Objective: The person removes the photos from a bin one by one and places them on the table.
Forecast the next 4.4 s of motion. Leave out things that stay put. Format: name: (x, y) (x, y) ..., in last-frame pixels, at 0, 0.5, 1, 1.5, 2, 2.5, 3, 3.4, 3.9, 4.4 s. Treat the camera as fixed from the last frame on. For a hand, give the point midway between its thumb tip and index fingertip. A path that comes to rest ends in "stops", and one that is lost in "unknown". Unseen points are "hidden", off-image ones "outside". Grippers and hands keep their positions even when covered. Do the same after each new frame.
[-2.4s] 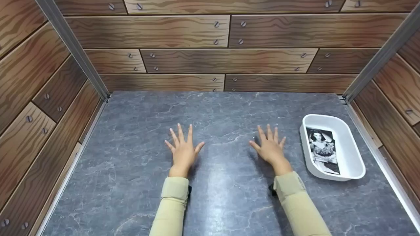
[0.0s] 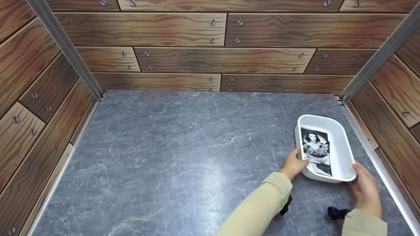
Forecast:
white plastic bin: (325, 148) (302, 143) (240, 136) (210, 140) stops
black-and-white photo of a woman: (316, 146) (292, 141) (235, 135) (208, 139) (207, 139) (207, 138) (204, 140) (204, 139) (203, 137) (228, 114)
left hand: (309, 156) (285, 151) (228, 146) (197, 152) stops

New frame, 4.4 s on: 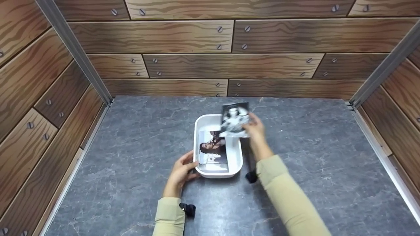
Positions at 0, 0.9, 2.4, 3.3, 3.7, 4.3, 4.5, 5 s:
black-and-white photo of a woman: (235, 120) (255, 126) stops
right hand: (249, 123) (269, 131) (241, 126) (224, 146) (220, 149) (224, 145) (227, 145) (228, 145)

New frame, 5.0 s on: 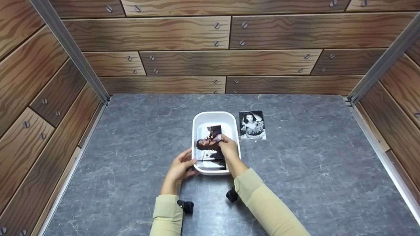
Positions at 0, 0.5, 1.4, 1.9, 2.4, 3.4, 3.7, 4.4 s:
color photo of a couple: (209, 143) (210, 141) (268, 107) (285, 121) (282, 124) stops
right hand: (227, 142) (225, 143) (282, 115) (298, 128) (296, 131) (274, 111) (251, 118) (224, 138)

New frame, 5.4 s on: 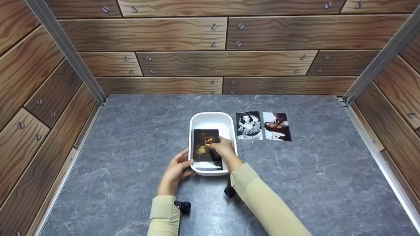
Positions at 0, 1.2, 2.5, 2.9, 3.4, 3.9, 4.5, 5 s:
dark photo with golden figures: (207, 146) (207, 141) (280, 112) (305, 122) (307, 128) stops
right hand: (219, 144) (222, 141) (293, 118) (316, 127) (321, 133) (320, 135) (315, 118) (253, 116)

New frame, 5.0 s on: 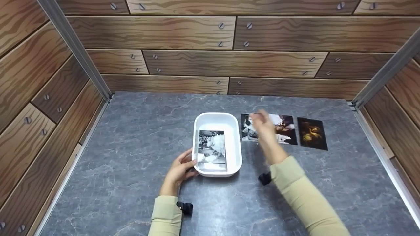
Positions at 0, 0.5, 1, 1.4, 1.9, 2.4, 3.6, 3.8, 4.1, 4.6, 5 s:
black-and-white scene photo: (211, 147) (211, 147) (211, 147) (210, 147) (210, 144) (210, 139) hidden hidden hidden (344, 148) (346, 149)
right hand: (258, 118) (226, 140) (225, 146) (225, 148) (224, 147) (226, 143) unknown

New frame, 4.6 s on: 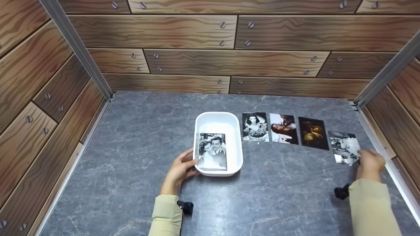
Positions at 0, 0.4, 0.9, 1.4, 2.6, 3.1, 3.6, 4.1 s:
black-and-white photo of a couple: (213, 151) (213, 151) (213, 151) (213, 151) (211, 151) (211, 148) (226, 137) (265, 148)
right hand: (361, 148) (328, 128) (259, 124) (228, 139) (226, 147) (227, 145) (243, 137) (282, 149)

